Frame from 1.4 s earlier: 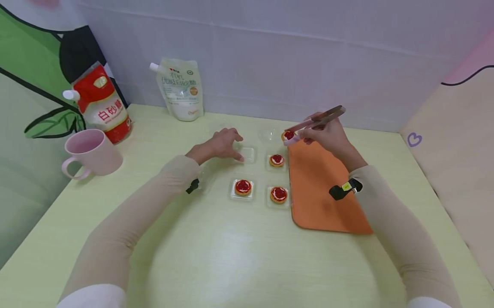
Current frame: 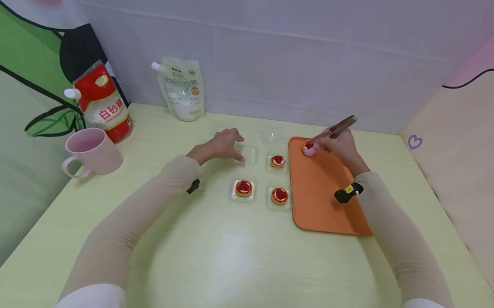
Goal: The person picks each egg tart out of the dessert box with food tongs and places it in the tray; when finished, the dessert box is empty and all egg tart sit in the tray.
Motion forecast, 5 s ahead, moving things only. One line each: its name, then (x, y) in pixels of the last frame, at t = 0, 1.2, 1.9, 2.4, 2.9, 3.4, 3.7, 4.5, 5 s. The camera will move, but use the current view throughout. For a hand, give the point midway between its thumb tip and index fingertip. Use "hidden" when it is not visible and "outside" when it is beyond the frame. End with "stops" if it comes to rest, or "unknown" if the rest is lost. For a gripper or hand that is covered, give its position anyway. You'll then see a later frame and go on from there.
pink-tipped metal tongs: (332, 132) (337, 126) (325, 127) (309, 136) (282, 153) (268, 162) stops
left hand: (237, 151) (239, 151) (241, 150) (238, 176) (233, 187) stops
right hand: (314, 137) (313, 130) (302, 131) (287, 141) (264, 161) (250, 172) stops

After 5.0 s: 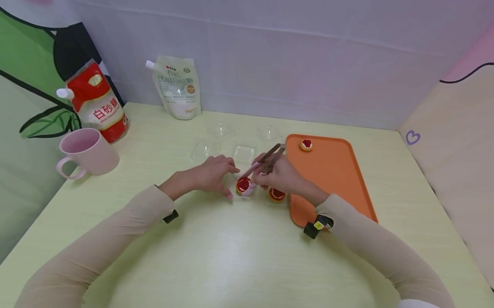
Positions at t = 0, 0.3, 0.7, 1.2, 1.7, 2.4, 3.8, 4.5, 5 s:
pink-tipped metal tongs: (262, 163) (278, 151) (319, 130) (347, 126) (354, 132) (353, 133) (325, 129) (303, 136) (297, 139)
red-topped egg tart: (244, 185) (253, 172) (287, 145) (318, 136) (328, 143) (327, 147) hidden (329, 147) (329, 147)
left hand: (230, 185) (229, 185) (229, 185) (229, 185) (229, 185) (229, 181) (266, 157) stops
right hand: (246, 173) (258, 160) (295, 135) (324, 128) (335, 133) (335, 136) (302, 133) (284, 143) (279, 146)

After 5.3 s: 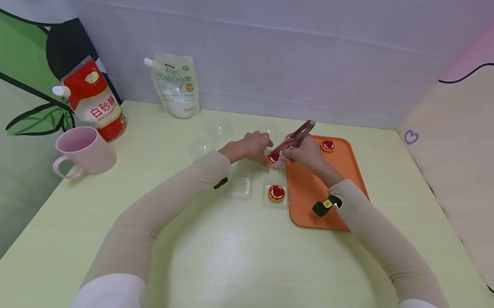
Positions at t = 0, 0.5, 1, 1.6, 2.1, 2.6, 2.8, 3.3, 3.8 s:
pink-tipped metal tongs: (295, 139) (294, 140) (297, 139) (310, 130) (337, 137) (332, 143) stops
red-topped egg tart: (275, 158) (275, 159) (278, 158) (285, 147) (310, 153) (308, 158) stops
right hand: (277, 146) (278, 147) (281, 147) (291, 136) (316, 142) (314, 148) stops

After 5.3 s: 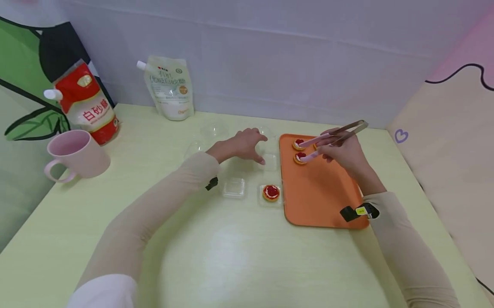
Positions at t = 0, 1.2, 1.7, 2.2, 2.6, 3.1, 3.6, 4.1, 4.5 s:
pink-tipped metal tongs: (333, 139) (299, 169) (294, 172) (295, 173) (301, 171) (335, 152) (350, 145) stops
red-topped egg tart: (271, 192) (271, 192) (271, 192) (271, 193) (276, 189) (304, 166) (323, 157) stops
left hand: (259, 152) (260, 192) stops
right hand: (310, 142) (281, 178) (275, 181) (275, 182) (282, 177) (310, 156) (328, 149) stops

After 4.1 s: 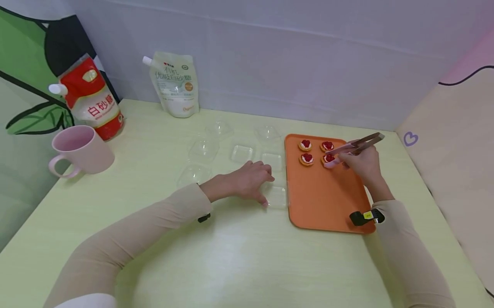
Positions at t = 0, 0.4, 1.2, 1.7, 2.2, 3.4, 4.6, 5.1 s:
pink-tipped metal tongs: (355, 147) (357, 146) (362, 147) (347, 138) (354, 129) (375, 152) (376, 179) (377, 179)
right hand: (334, 150) (336, 149) (341, 140) (362, 131) (359, 124) (362, 147) (368, 169) (373, 165)

